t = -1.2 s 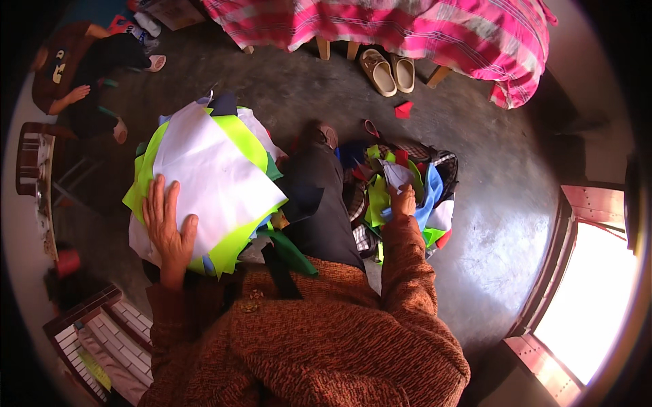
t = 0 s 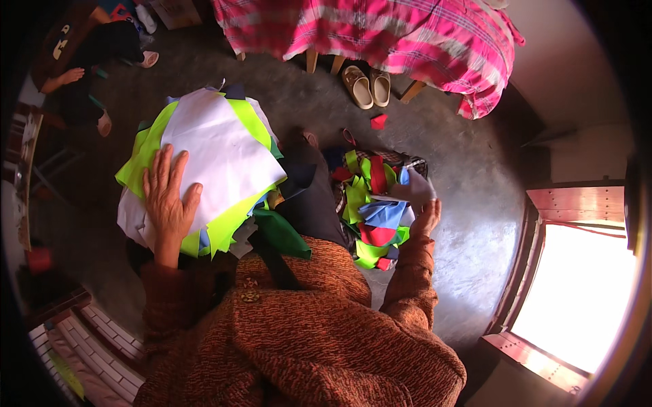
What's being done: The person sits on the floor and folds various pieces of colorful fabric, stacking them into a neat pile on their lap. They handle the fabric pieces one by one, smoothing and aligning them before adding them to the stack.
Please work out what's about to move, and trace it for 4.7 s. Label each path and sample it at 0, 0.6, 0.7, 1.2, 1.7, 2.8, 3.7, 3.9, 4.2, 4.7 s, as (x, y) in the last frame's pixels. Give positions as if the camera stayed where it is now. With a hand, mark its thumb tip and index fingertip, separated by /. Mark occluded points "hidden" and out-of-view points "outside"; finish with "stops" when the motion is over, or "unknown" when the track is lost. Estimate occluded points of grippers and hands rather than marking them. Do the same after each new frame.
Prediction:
pale lavender-grey fabric piece: (416, 188) (306, 182) (268, 195) (254, 215) (237, 196) (208, 183) (188, 166) (184, 151) (181, 158) (180, 156)
left hand: (198, 183)/(184, 153) (216, 199)/(192, 161) (249, 236)/(225, 176) (233, 219)/(237, 207) (161, 215)/(166, 199) (134, 222)/(128, 215) (117, 188)/(112, 186) (115, 172)/(103, 171) (142, 197)/(125, 189) (166, 184)/(162, 183)
right hand: (425, 197)/(427, 192) (339, 140)/(326, 144) (286, 154)/(284, 165) (258, 203)/(240, 199) (312, 134)/(305, 118) (389, 114)/(383, 106) (445, 63)/(440, 55) (415, 49)/(411, 41) (393, 64)/(393, 52) (390, 81)/(386, 62)

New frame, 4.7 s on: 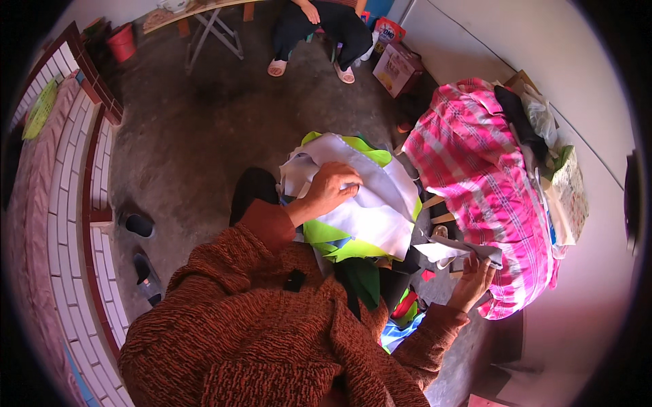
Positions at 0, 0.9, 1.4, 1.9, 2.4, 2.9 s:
pale lavender-grey fabric piece: (379, 188) (363, 198) (370, 204) (361, 183) (354, 184) (358, 180)
left hand: (358, 189)/(357, 186) (307, 150)/(304, 132) (312, 159)/(305, 134) (341, 189)/(344, 168) (339, 186)/(343, 164) (347, 156)/(344, 135)
right hand: (488, 261)/(491, 252) (493, 280)/(494, 271) (493, 262)/(495, 255) (394, 147)/(402, 137) (359, 219)/(376, 193) (353, 215)/(372, 190)

